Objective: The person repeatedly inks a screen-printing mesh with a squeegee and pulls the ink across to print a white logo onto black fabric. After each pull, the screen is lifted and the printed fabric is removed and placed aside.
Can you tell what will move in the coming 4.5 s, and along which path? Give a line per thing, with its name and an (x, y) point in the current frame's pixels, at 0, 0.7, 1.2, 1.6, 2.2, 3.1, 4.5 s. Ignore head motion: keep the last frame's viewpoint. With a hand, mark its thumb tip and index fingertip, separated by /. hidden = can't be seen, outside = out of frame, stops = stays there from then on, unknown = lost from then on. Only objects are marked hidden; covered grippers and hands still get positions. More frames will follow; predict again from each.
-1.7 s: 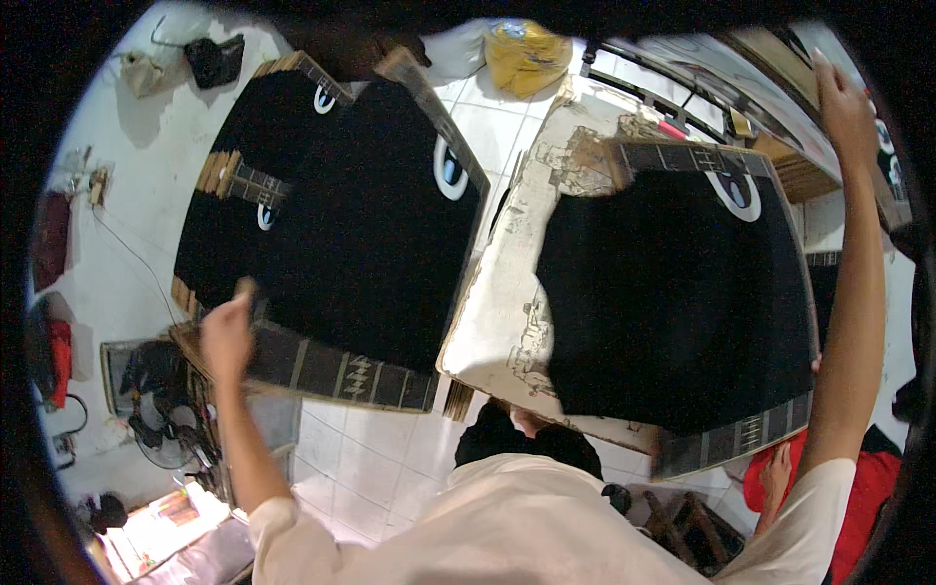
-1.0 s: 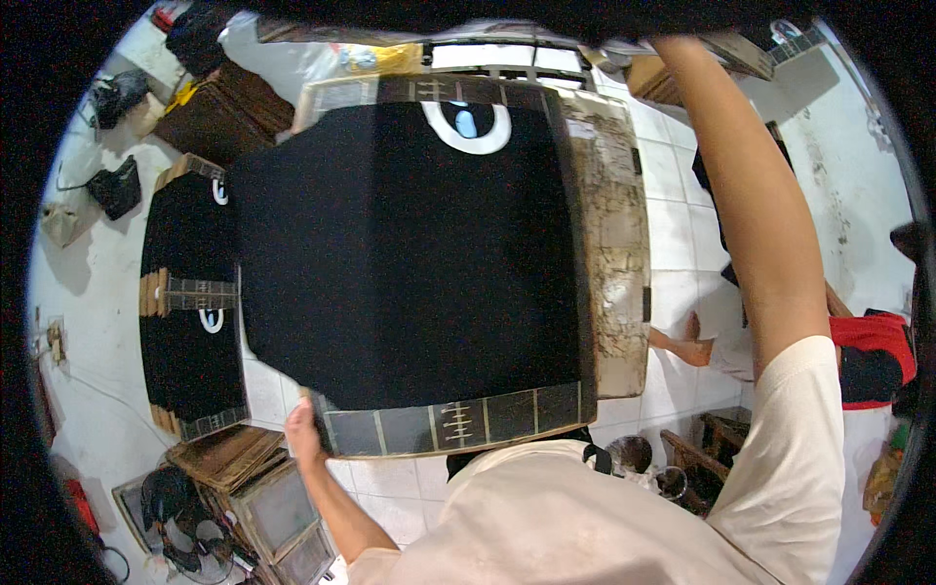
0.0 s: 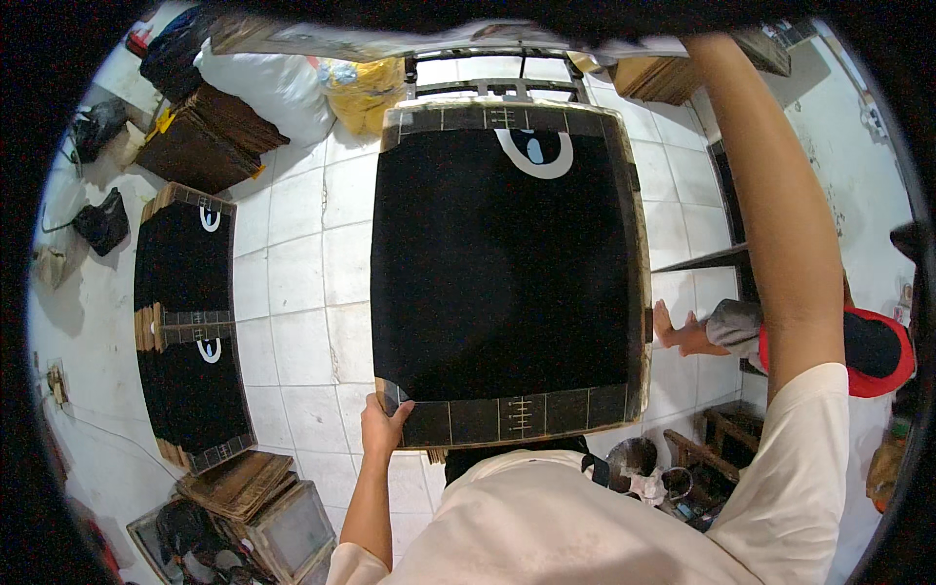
wooden screen-printing frame: (483, 35) (505, 175) (498, 195) stops
squeegee: hidden (531, 69) (529, 113) (543, 133) (533, 110) (536, 110) (533, 93)
board with black fabric: (505, 271) (516, 343) stops
left hand: (411, 404)/(385, 406) (397, 274)/(405, 267) (405, 312)/(388, 317) (430, 289)/(375, 258) (430, 289)/(373, 258) (430, 290)/(374, 257) (383, 276)/(372, 274)
right hand: outside (555, 223)/(560, 201) (535, 114)/(524, 100) (552, 137)/(540, 128) (540, 113)/(531, 103) (547, 121)/(537, 116) (546, 156)/(540, 118)

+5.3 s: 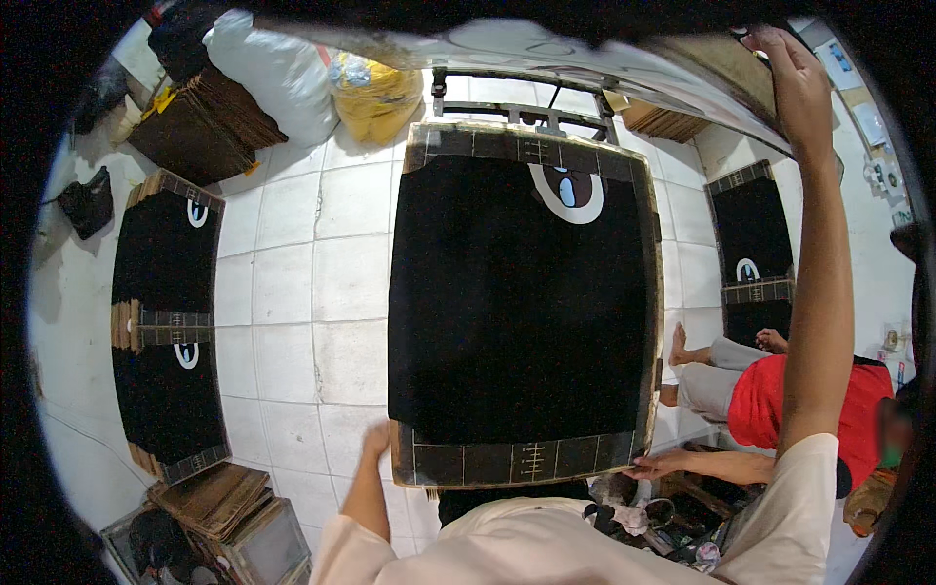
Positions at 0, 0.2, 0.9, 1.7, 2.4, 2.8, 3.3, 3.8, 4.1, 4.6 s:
wooden screen-printing frame: (585, 61) (616, 63) (605, 64) (587, 67) (557, 59) (577, 41) (579, 121) (526, 232) stops
squeegee: (578, 126) (578, 126) (578, 126) (578, 126) (578, 126) (578, 126) (578, 126) (574, 129) (575, 150) (576, 168)
board with black fabric: hidden hidden (363, 339) (350, 354) (526, 315) (526, 301) (563, 329) stops
left hand: (388, 418)/(386, 424) (428, 479)/(425, 486) (339, 425)/(341, 437) (224, 529)/(238, 543) (410, 456)/(385, 451) (417, 445)/(389, 441) (430, 316)/(390, 266) (426, 351)/(426, 366) (439, 328)/(395, 295) (449, 332)/(397, 292)
right hand: (765, 23)/(755, 45) outside/(749, 12) unknown

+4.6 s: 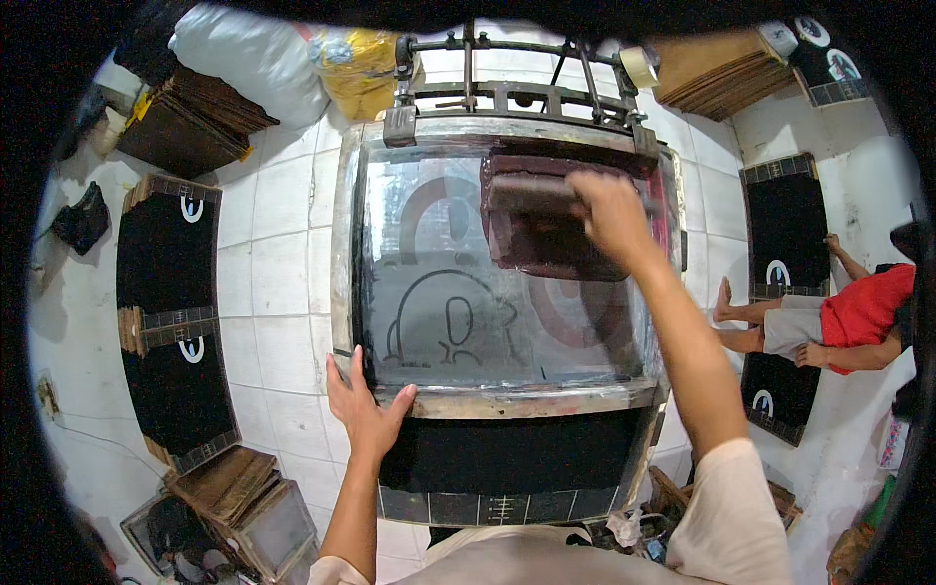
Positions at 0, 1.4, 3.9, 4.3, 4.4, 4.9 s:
wooden screen-printing frame: (505, 266) (507, 271) hidden (568, 21) (579, 42) (583, 114)
board with black fabric: hidden hidden (418, 351) (323, 379) (284, 419) (245, 444)
left hand: (411, 388)/(356, 347) (404, 392)/(343, 351) (420, 469)/(412, 466) (294, 440)/(302, 448) (237, 469)/(238, 468) (202, 577)/(213, 581)

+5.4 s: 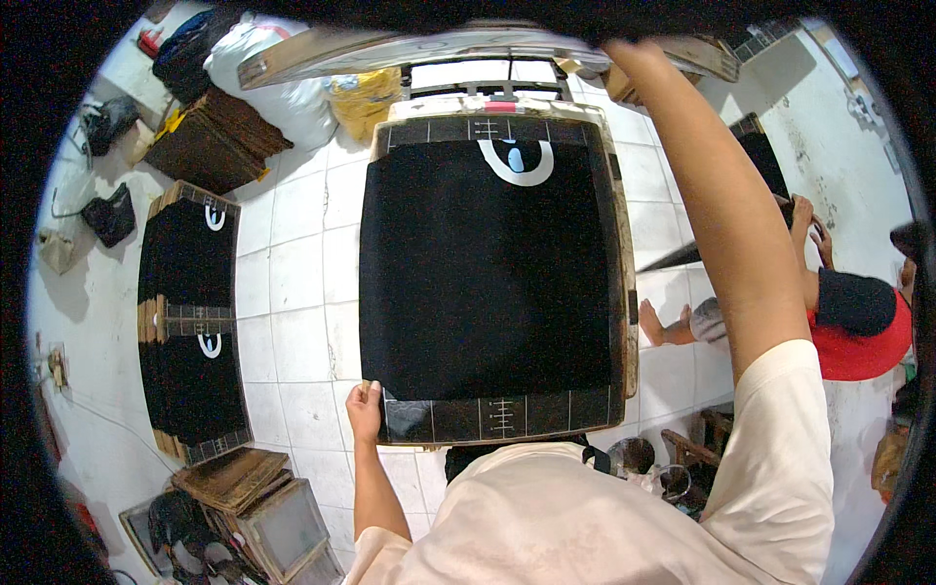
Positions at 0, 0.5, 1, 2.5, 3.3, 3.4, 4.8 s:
wooden screen-printing frame: (490, 48) (450, 42) (451, 26) (488, 189) stops
squeegee: hidden hidden hidden (523, 140) (520, 110) (522, 115) (515, 109)
board with black fabric: (490, 273) (493, 266) (488, 252) (502, 341) stops
left hand: (380, 387)/(377, 394) (398, 395)/(375, 388) (395, 376)/(373, 381) (427, 281)/(375, 254) (425, 284)/(375, 255) (425, 284)/(375, 255) (373, 272)/(367, 276)
right hand: outside outside outside (538, 162)/(528, 153) (532, 124)/(523, 120) (535, 131)/(524, 126) (527, 123)/(519, 112)

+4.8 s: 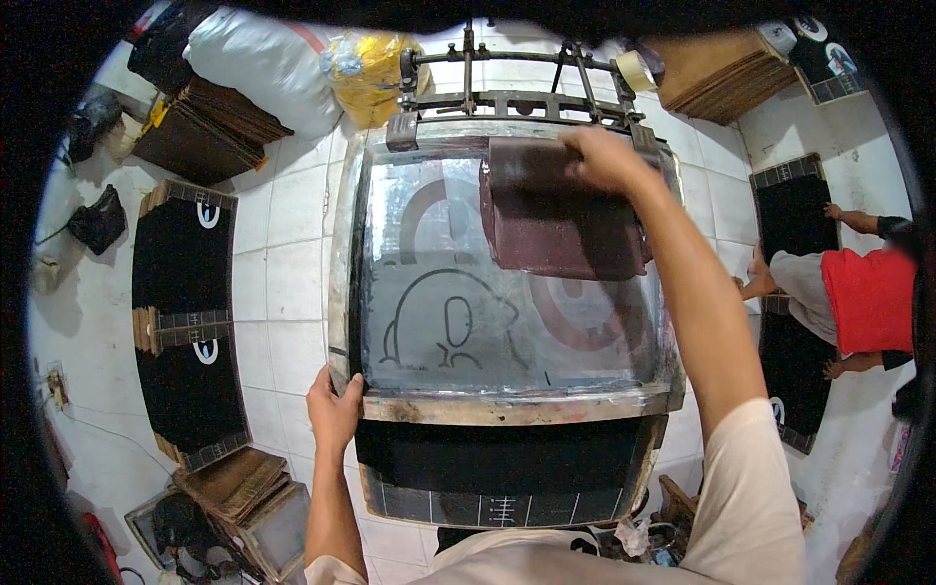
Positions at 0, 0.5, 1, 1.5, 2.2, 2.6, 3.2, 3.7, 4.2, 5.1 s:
wooden screen-printing frame: (505, 271) (504, 292) (464, 72) (607, 77) (575, 93) (594, 121) (513, 122) (390, 115) (465, 43) (508, 269)
squeegee: (563, 164) (568, 143) stops
board with black fabric: hidden hidden hidden hidden (327, 377) (212, 451) (433, 374) (505, 368) (508, 352) (506, 456)
left hand: (357, 377)/(350, 379) (330, 376)/(311, 344) (326, 373)/(322, 357) (421, 476)/(419, 472) (306, 448)/(310, 457) (158, 553)/(170, 565) (327, 489)/(337, 496) (387, 484)/(361, 475) (395, 480)/(368, 470) (390, 399)/(403, 403)
right hand: (575, 173)/(564, 152) (563, 410)/(578, 370) unknown

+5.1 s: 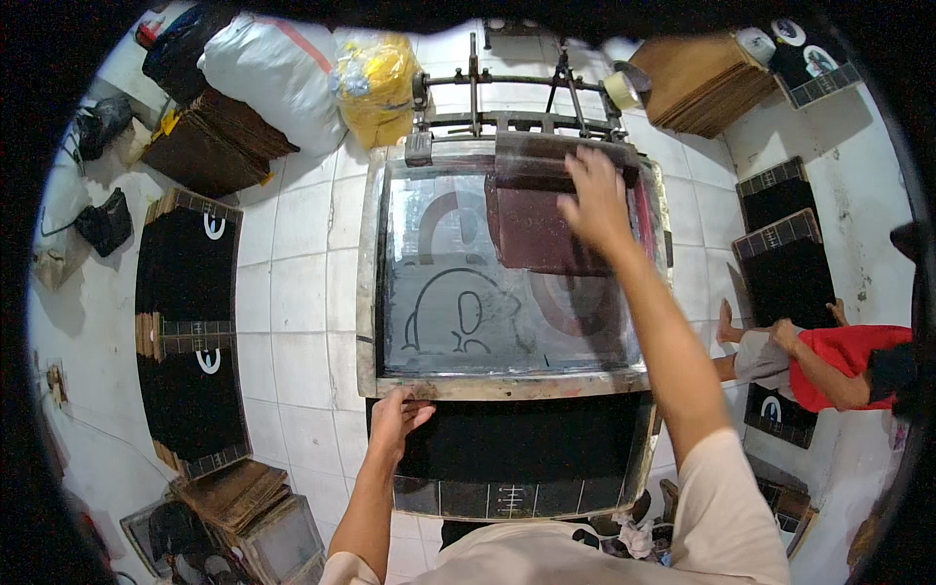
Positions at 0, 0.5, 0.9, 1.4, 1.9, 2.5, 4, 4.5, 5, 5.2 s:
wooden screen-printing frame: (512, 271) (511, 266) (510, 266) (509, 266) (508, 265) (510, 267) (562, 100) (553, 75) (543, 51) (547, 66)
squeegee: (563, 158) (570, 192) (558, 171) (565, 175) (571, 212) (571, 237) hidden hidden hidden hidden
board with black fabric: hidden hidden hidden hidden hidden hidden hidden (422, 372) (329, 402) (239, 439)
left hand: (405, 390)/(417, 395) (432, 376)/(376, 339) (433, 378)/(375, 340) unknown
right hand: (562, 206)/(568, 166) (575, 200)/(565, 186) (568, 176)/(559, 164) (575, 187)/(559, 174) (581, 217)/(568, 206) (580, 244)/(569, 232) (802, 82)/(781, 50) unknown

